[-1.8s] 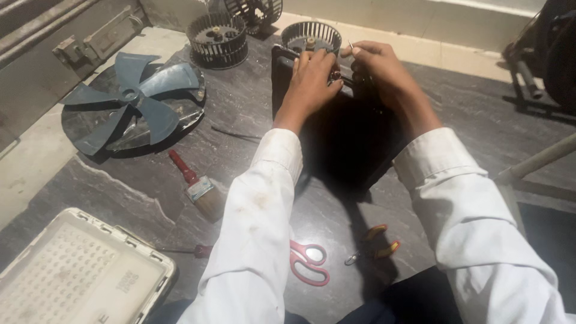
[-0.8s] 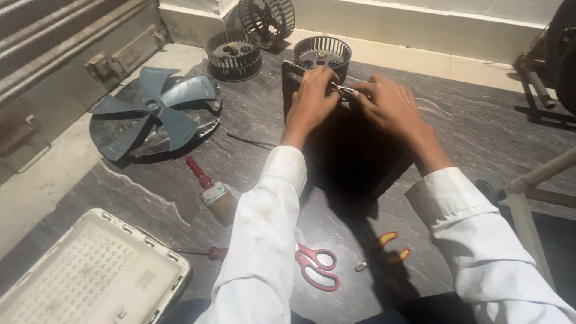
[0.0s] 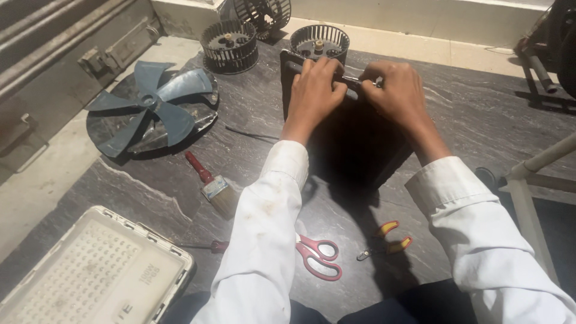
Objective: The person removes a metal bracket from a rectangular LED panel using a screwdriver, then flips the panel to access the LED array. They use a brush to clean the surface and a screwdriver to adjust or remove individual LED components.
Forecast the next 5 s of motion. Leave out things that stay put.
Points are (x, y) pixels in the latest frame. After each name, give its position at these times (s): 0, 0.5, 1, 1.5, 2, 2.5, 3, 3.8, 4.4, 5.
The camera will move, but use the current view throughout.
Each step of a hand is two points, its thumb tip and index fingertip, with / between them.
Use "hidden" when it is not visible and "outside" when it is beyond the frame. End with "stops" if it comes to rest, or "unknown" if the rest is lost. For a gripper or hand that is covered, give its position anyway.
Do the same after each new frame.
small green-handled screwdriver: (365, 83) (356, 81) (359, 81) (356, 80) (362, 82) (371, 82) (378, 84) (376, 79) (367, 72) (365, 74)
left hand: (339, 85)/(337, 74) (340, 85)/(341, 69) (335, 82)/(338, 69) (346, 87)/(340, 70) (347, 82)/(348, 73) (348, 83)/(347, 77) (347, 78)/(346, 72) (347, 77)/(342, 62) (339, 85)/(329, 74) (339, 85)/(333, 75)
right hand: (370, 82)/(365, 77) (360, 87)/(368, 86) (362, 83)/(368, 84) (364, 83)/(365, 84) (365, 87)/(368, 80) (377, 86)/(364, 75) (382, 85)/(374, 65) (375, 79)/(377, 72) (373, 75)/(365, 66) (364, 74)/(365, 72)

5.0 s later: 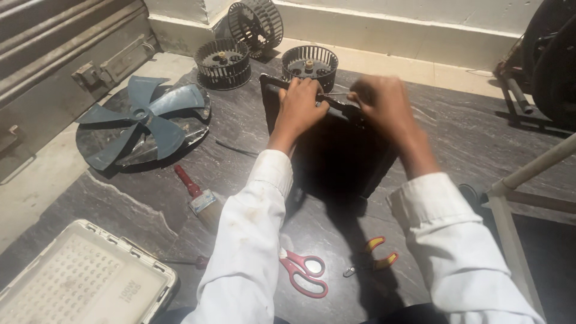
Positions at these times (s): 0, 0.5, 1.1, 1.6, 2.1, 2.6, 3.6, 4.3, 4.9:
small green-handled screwdriver: (349, 94) (349, 99) (348, 97) (339, 85) (355, 98) (353, 89) (350, 99) (351, 96) (341, 88)
left hand: (326, 104)/(319, 93) (326, 104)/(298, 80) (334, 106)/(298, 80) (332, 107)/(300, 79) (335, 109)/(313, 86) (339, 110)/(316, 90) (335, 110)/(307, 83) stops
right hand: (348, 94)/(349, 92) (358, 96)/(354, 104) (350, 98)/(353, 92) (354, 77)/(346, 83) (357, 98)/(356, 91) (365, 87)/(356, 84) (354, 100)/(352, 92) (355, 99)/(350, 90) (355, 86)/(349, 90)

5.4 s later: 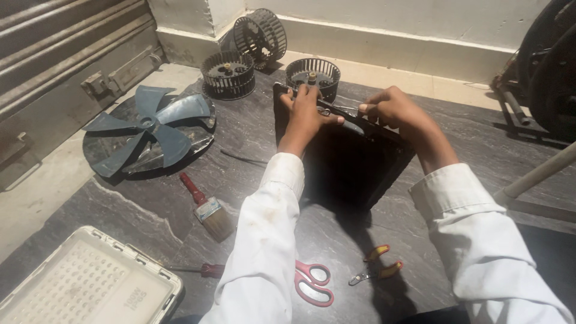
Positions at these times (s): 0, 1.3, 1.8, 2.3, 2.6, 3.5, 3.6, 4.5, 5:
small green-handled screwdriver: (360, 110) (353, 119) (343, 102) (352, 118) (342, 105) (353, 117) (351, 116) (354, 116) (345, 112)
left hand: (342, 122)/(320, 90) (342, 127)/(322, 100) (335, 125)/(318, 102) (338, 125)/(320, 100) stops
right hand: (362, 109)/(363, 114) (361, 117)/(361, 121) (356, 97)/(350, 100) (358, 118)/(357, 119) (354, 101)/(354, 105) (359, 118)/(361, 121) (361, 117)/(360, 120) (359, 119)/(357, 115) (351, 110)/(354, 111)

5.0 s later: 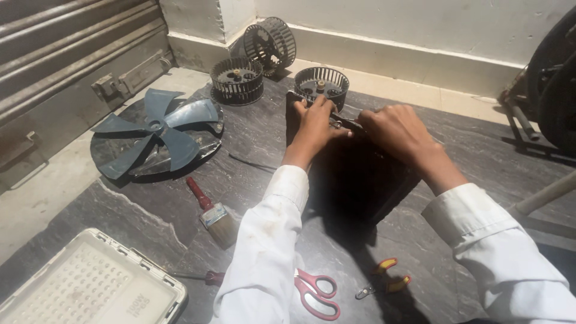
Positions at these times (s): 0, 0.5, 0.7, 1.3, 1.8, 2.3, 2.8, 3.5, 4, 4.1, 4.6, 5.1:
small green-handled screwdriver: (357, 122) (357, 125) (355, 123) (341, 116) (356, 116) (352, 122) (349, 126) (357, 118) (352, 123) (351, 122) (349, 117) (350, 122)
left hand: (349, 133)/(335, 111) (347, 135)/(334, 110) (347, 135)/(334, 111) (335, 129)/(327, 106) (347, 134)/(331, 110) (346, 136)/(331, 112) (351, 131)/(336, 104) (347, 139)/(335, 115) (346, 134)/(339, 112) stops
right hand: (363, 121)/(366, 122) (359, 128)/(363, 127) (364, 128)/(363, 127) (349, 123)/(357, 123) (360, 122)/(357, 112) (353, 126)/(361, 129) (358, 126)/(362, 128) (362, 120)/(373, 119) (356, 129)/(361, 128) (358, 128)/(364, 126) (359, 119)/(364, 117) (354, 125)/(363, 130)

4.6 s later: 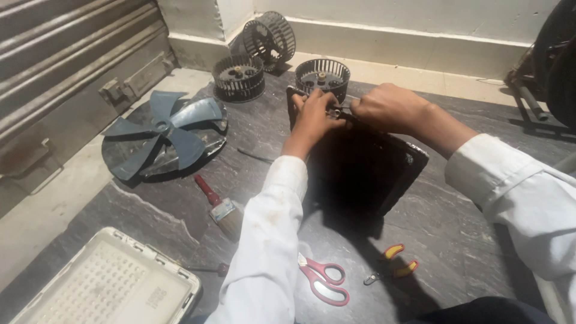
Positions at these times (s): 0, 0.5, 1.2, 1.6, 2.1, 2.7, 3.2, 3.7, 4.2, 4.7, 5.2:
black LED floodlight panel: (357, 155) (358, 154) (357, 152) (359, 155) (358, 153) (354, 160) (348, 159) (338, 172) (321, 180) (320, 158) (325, 164)
small green-handled screwdriver: (349, 107) (351, 112) (348, 107) (343, 107) (369, 110) (363, 125) hidden hidden hidden hidden hidden
left hand: (344, 123)/(335, 101) (344, 122)/(338, 103) (342, 124)/(336, 107) (339, 123)/(335, 102) (345, 119)/(333, 94) (329, 128)/(312, 113) (327, 132)/(311, 114) (318, 147)/(307, 125) (310, 156)/(295, 138) (318, 203)/(314, 186) (332, 214)/(329, 211)
right hand: (359, 108)/(364, 106) (355, 115)/(364, 118) (356, 115)/(354, 112) (352, 108)/(355, 104) (379, 117)/(380, 114) (358, 152)/(365, 125) (355, 158)/(358, 133) (351, 170)/(359, 148) (349, 183)/(340, 160) (336, 195)/(334, 168) (341, 220)/(341, 184)

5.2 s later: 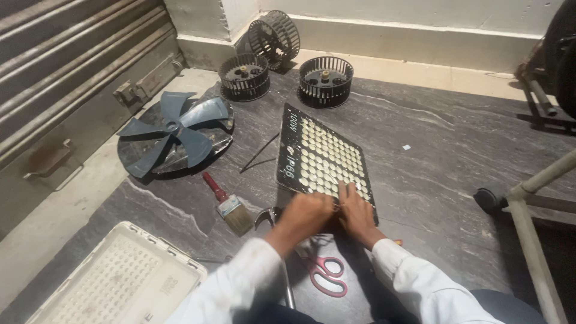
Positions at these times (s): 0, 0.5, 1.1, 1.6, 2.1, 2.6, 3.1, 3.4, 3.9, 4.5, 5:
black LED floodlight panel: (326, 162) (323, 178) (322, 179) (329, 160) (336, 145) (333, 151) (334, 153) stops
small green-handled screwdriver: hidden hidden (364, 165) (391, 151) (398, 144) (357, 120) (348, 117) (354, 115) (350, 119) (352, 121) (341, 121)
left hand: (330, 210)/(328, 207) (302, 145)/(269, 143) (278, 124)/(281, 137) (280, 107)/(279, 125) (269, 105)/(273, 103) (334, 144)/(306, 106) (337, 129)/(309, 104) (335, 130)/(309, 101) (333, 135)/(309, 99) (334, 138)/(308, 104) (328, 139)/(311, 105)
right hand: (342, 215)/(342, 181) (338, 228)/(335, 191) (357, 163)/(364, 152) (377, 149)/(378, 147) (385, 136)/(392, 129) (358, 118)/(365, 105) (363, 123)/(351, 112) (364, 121)/(353, 112) (363, 127)/(351, 115) (366, 132)/(352, 116) (340, 124)/(341, 116)

